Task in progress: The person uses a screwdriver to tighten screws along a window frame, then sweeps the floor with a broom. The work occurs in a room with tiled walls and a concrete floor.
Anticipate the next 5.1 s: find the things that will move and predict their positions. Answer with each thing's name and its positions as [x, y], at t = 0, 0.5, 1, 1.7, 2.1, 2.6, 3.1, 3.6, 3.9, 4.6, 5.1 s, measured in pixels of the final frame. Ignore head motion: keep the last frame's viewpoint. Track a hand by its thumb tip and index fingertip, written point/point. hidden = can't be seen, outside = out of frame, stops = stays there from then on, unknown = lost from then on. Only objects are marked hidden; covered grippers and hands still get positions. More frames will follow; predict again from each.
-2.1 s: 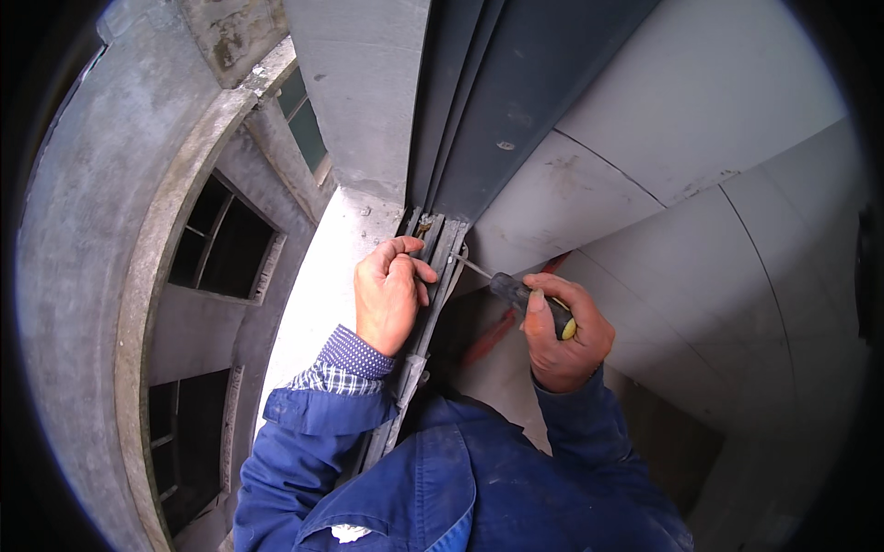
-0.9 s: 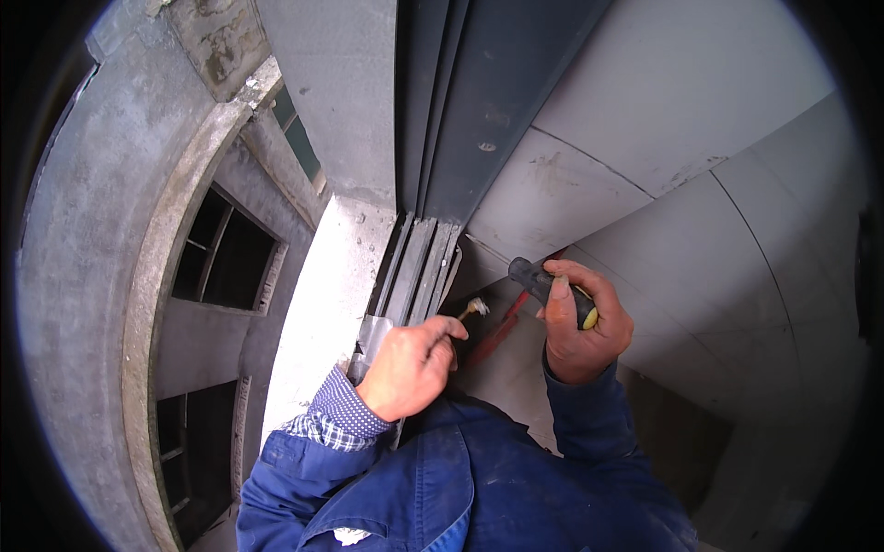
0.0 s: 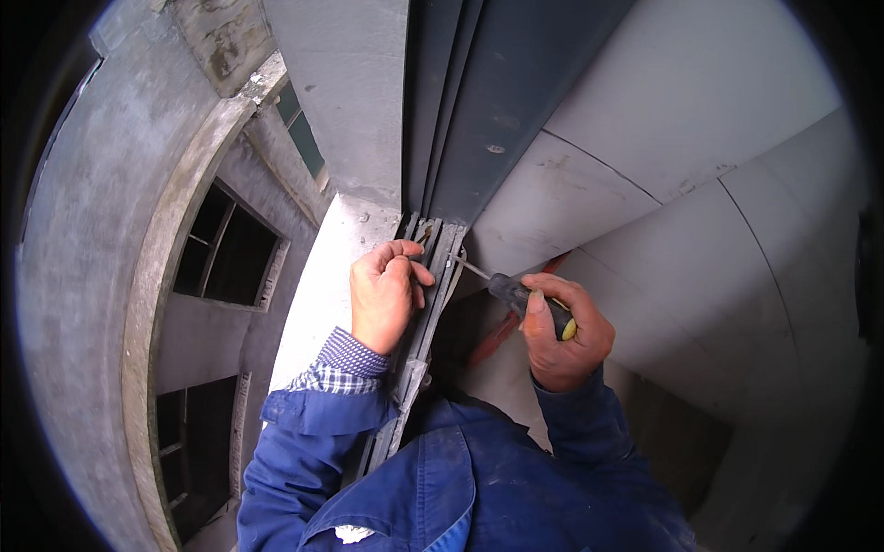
black and yellow screwdriver: [517, 295] [518, 295] [517, 294] [526, 290] [509, 290] [472, 262] [459, 270] [465, 269] [448, 278] stops
small thin-handled brush: [416, 243] [416, 243] [414, 247] [430, 282] [409, 257] stops
left hand: [400, 262]/[420, 254] [400, 261]/[416, 251] [396, 268]/[412, 257] [406, 311]/[428, 305] [399, 282]/[410, 269] [409, 270]/[415, 263] [418, 278]/[418, 260] [419, 269]/[417, 259] stops
right hand: [529, 297]/[538, 283] [529, 299]/[541, 284] [528, 298]/[540, 282] [544, 294]/[550, 281] [516, 296]/[531, 278] [467, 258]/[479, 242] [437, 277]/[457, 249] [444, 276]/[466, 250] [425, 286]/[451, 258] [427, 287]/[457, 260] [435, 284]/[456, 258]

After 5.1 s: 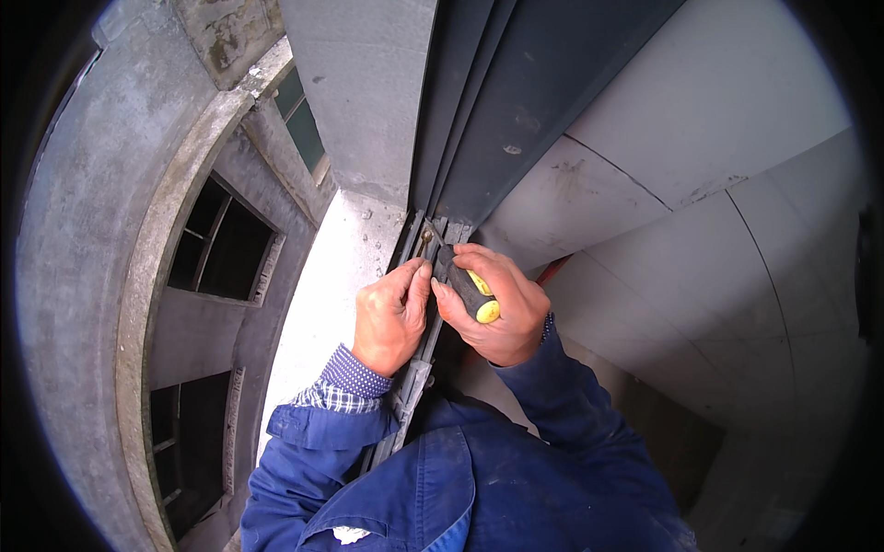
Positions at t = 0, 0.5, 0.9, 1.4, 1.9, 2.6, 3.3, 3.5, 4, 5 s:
black and yellow screwdriver: [460, 280] [490, 287] [521, 297] [505, 287] [475, 246] [470, 238] [503, 259] [487, 243] [453, 226] [530, 249]
small thin-handled brush: [420, 253] [421, 254] [429, 261] [414, 269] [419, 261] [416, 253] [414, 267] [394, 263] [399, 260] [430, 278]
left hand: [425, 270]/[425, 263] [424, 270]/[424, 266] [426, 290]/[429, 283] [411, 280]/[414, 288] [410, 255]/[424, 275] [411, 241]/[428, 264] [413, 280]/[426, 285] [393, 276]/[407, 278] [408, 277]/[412, 274] [431, 299]/[434, 300]
right hand: [442, 285]/[465, 259] [467, 297]/[494, 269] [500, 310]/[528, 282] [486, 298]/[511, 271] [450, 246]/[472, 223] [433, 236]/[458, 221] [495, 257]/[517, 234] [460, 242]/[484, 221] [420, 226]/[443, 206] [517, 238]/[528, 228]

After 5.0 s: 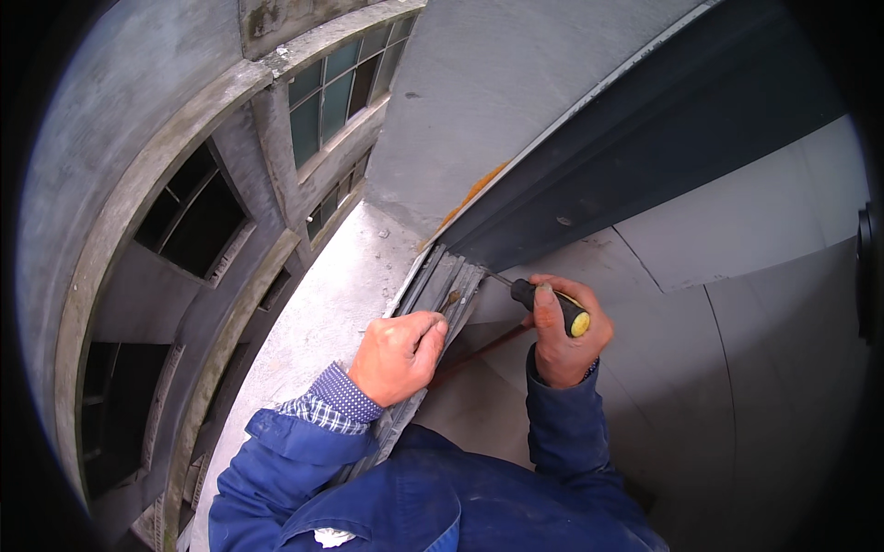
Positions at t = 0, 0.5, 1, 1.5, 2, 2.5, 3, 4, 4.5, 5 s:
black and yellow screwdriver: [540, 301] [533, 310] [533, 311] [528, 313] [531, 324] [517, 310] [474, 300] [476, 298] [476, 292] [474, 304]
small thin-handled brush: [443, 308] [446, 323] [448, 321] [449, 320] [450, 320] [437, 294] stops
left hand: [441, 327]/[442, 329] [443, 340]/[435, 350] [442, 340]/[434, 351] [443, 341]/[434, 351] [441, 341]/[434, 349] [426, 316]/[428, 320] stops
right hand: [533, 290]/[541, 283] [521, 301]/[534, 293] [518, 304]/[534, 294] [512, 306]/[530, 294] [517, 315]/[533, 303] [499, 310]/[506, 294] [466, 303]/[474, 292] [469, 300]/[475, 287] [468, 294]/[474, 289] [464, 302]/[469, 296]

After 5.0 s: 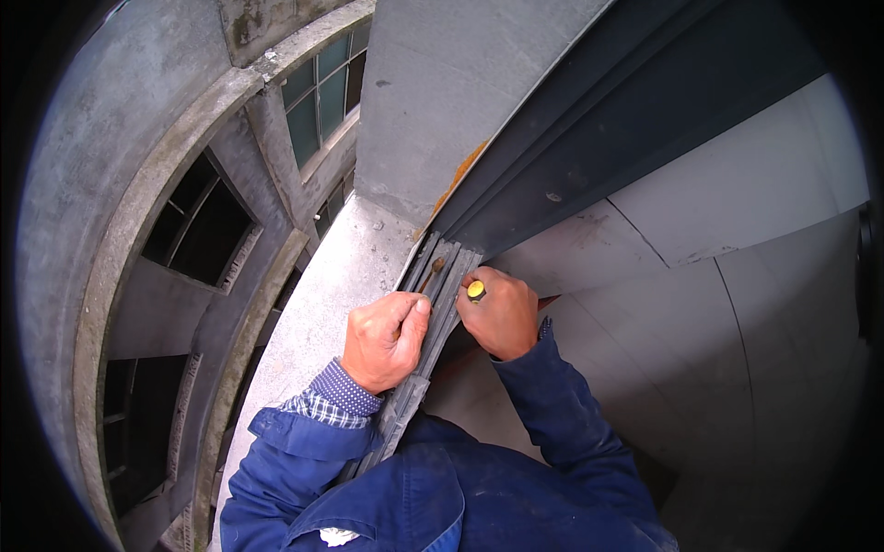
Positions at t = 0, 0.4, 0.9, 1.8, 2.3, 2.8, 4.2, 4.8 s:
black and yellow screwdriver: [475, 291] [470, 292] [458, 285] [448, 289] [479, 332] [484, 341] [479, 339] [478, 338]
small thin-handled brush: [428, 280] [427, 281] [421, 276] [410, 270] [390, 301] [390, 300] [380, 246] [475, 313]
left hand: [422, 301]/[423, 305] [421, 300]/[422, 305] [414, 295]/[412, 303] [399, 283]/[402, 292] [375, 330]/[381, 313] [391, 319]/[387, 308] [385, 240]/[397, 246] [450, 340]/[454, 332]
right hand: [465, 289]/[470, 283] [463, 297]/[469, 289] [454, 296]/[462, 290] [446, 292]/[451, 283] [463, 325]/[472, 326] [470, 333]/[477, 331] [462, 330]/[470, 330] [461, 332]/[469, 331]

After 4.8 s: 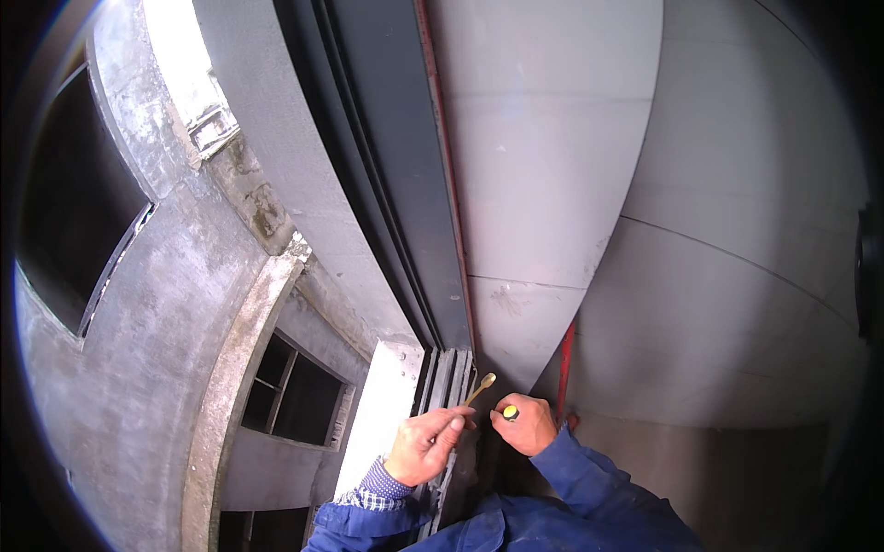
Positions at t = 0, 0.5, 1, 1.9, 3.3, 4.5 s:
black and yellow screwdriver: [510, 413] [525, 453] [557, 477] [696, 482] [639, 481] hidden
small thin-handled brush: [475, 393] [512, 444] [544, 485] hidden hidden hidden
left hand: [458, 419]/[467, 413] [490, 466]/[502, 454] [557, 489]/[559, 485] [679, 478]/[664, 484] [642, 460]/[636, 473] [537, 502]/[520, 511]
right hand: [492, 413]/[501, 410] [511, 451]/[520, 447] [545, 478]/[561, 459] [700, 471]/[692, 469] [669, 473]/[662, 473] [628, 480]/[627, 479]

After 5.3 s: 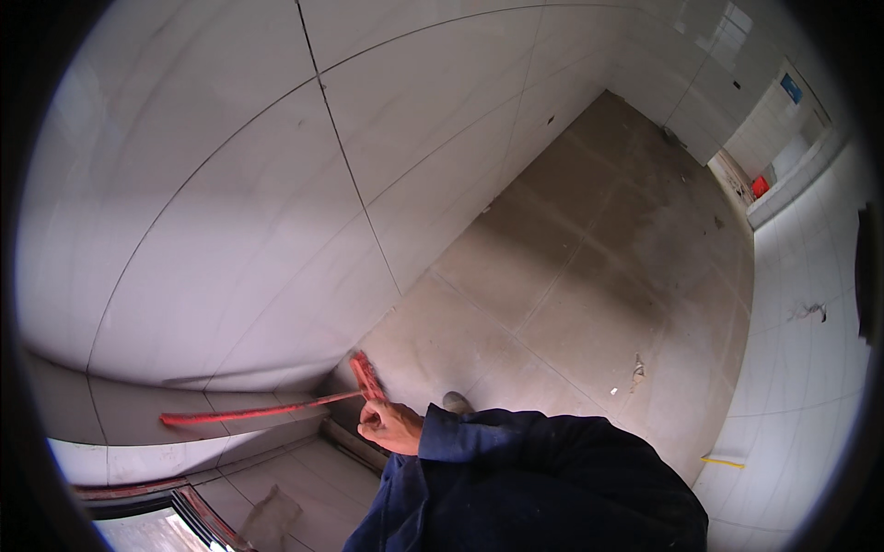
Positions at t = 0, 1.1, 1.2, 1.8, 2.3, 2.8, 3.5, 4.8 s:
left hand: [383, 474]/[393, 482] [382, 490]/[393, 495] [381, 494]/[391, 498] [393, 508]/[399, 508] [434, 506]/[437, 506] [440, 507]/[441, 512] [403, 502]/[403, 505] [353, 439]/[346, 436]
right hand: [359, 427]/[366, 420] [363, 431]/[368, 424] [363, 432]/[369, 426] [374, 436]/[379, 428] [390, 447]/[392, 440] [395, 458]/[398, 451] [379, 446]/[384, 440] [361, 425]/[370, 421]

